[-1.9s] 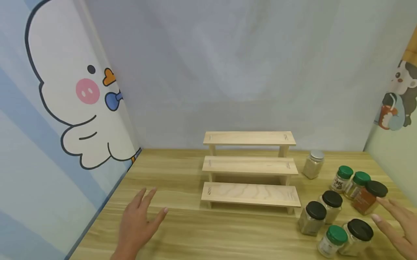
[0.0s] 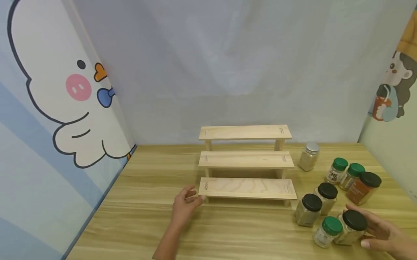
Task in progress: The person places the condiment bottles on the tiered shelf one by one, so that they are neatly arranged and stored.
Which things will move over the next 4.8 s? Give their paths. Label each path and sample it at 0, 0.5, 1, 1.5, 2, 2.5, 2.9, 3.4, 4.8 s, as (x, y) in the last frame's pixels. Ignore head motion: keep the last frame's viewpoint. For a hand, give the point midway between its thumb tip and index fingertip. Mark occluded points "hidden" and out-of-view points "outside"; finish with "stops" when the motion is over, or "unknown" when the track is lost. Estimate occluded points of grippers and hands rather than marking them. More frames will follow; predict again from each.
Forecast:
black-lidded glass jar of cream powder: (350, 227) (350, 228) (357, 217) (363, 207) (365, 190) (355, 176) (346, 163) (328, 149) (263, 122)

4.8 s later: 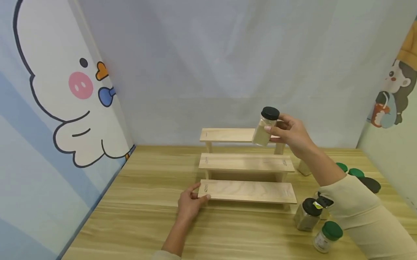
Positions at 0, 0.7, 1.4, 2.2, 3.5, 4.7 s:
black-lidded glass jar of cream powder: (265, 126) (246, 121) (227, 121) stops
right hand: (260, 122) (243, 117) (225, 115) (224, 117) (280, 148) (321, 175)

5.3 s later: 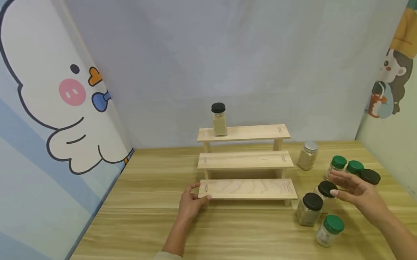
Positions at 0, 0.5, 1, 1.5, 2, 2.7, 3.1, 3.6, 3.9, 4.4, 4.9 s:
black-lidded glass jar of beige powder: (325, 196) (325, 197) (328, 197) (330, 186) (320, 162) (291, 135) (276, 127) (260, 120) (254, 119) (247, 119) (244, 119)
right hand: (321, 178) (316, 183) (317, 185) (321, 173) (313, 153) (286, 125) (269, 116) (252, 110) (247, 108) (240, 108) (236, 109)

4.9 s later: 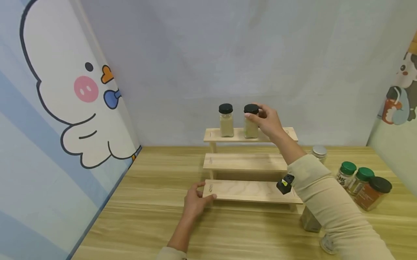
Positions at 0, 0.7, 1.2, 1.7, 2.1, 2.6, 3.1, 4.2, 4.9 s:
black-lidded glass jar of gray-brown spice: (310, 220) (310, 220) (310, 220) (310, 220) (310, 220) (310, 220) (310, 220) (316, 210) (318, 179)
right hand: (243, 110) (260, 119) (277, 138) (291, 161) (300, 173) (307, 187) (304, 194) (308, 195) (311, 165)

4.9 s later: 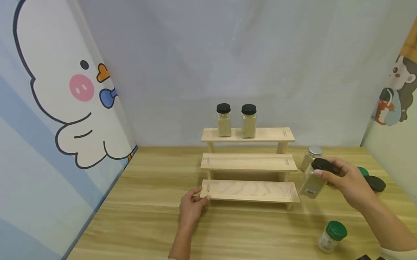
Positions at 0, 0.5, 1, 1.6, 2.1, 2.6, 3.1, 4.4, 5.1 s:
black-lidded glass jar of gray-brown spice: (317, 178) (309, 157) (303, 139) (293, 126) (283, 120) (276, 121) stops
right hand: (308, 165) (299, 144) (293, 127) (285, 115) (276, 109) (269, 109) (267, 109) (293, 158) (308, 182)

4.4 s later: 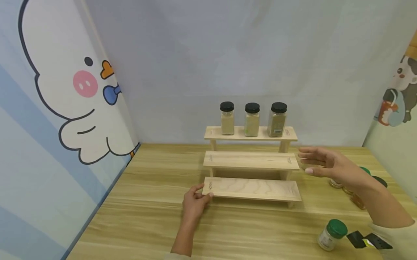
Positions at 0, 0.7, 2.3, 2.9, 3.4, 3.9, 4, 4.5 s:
small green-lidded spice bottle with white label: (332, 235) (332, 235) (333, 231) (310, 201) (286, 183) (264, 169) (260, 166) (240, 157)
right hand: (296, 157) (311, 181) (324, 217) (303, 191) (280, 175) (259, 160) (255, 158) (237, 148)

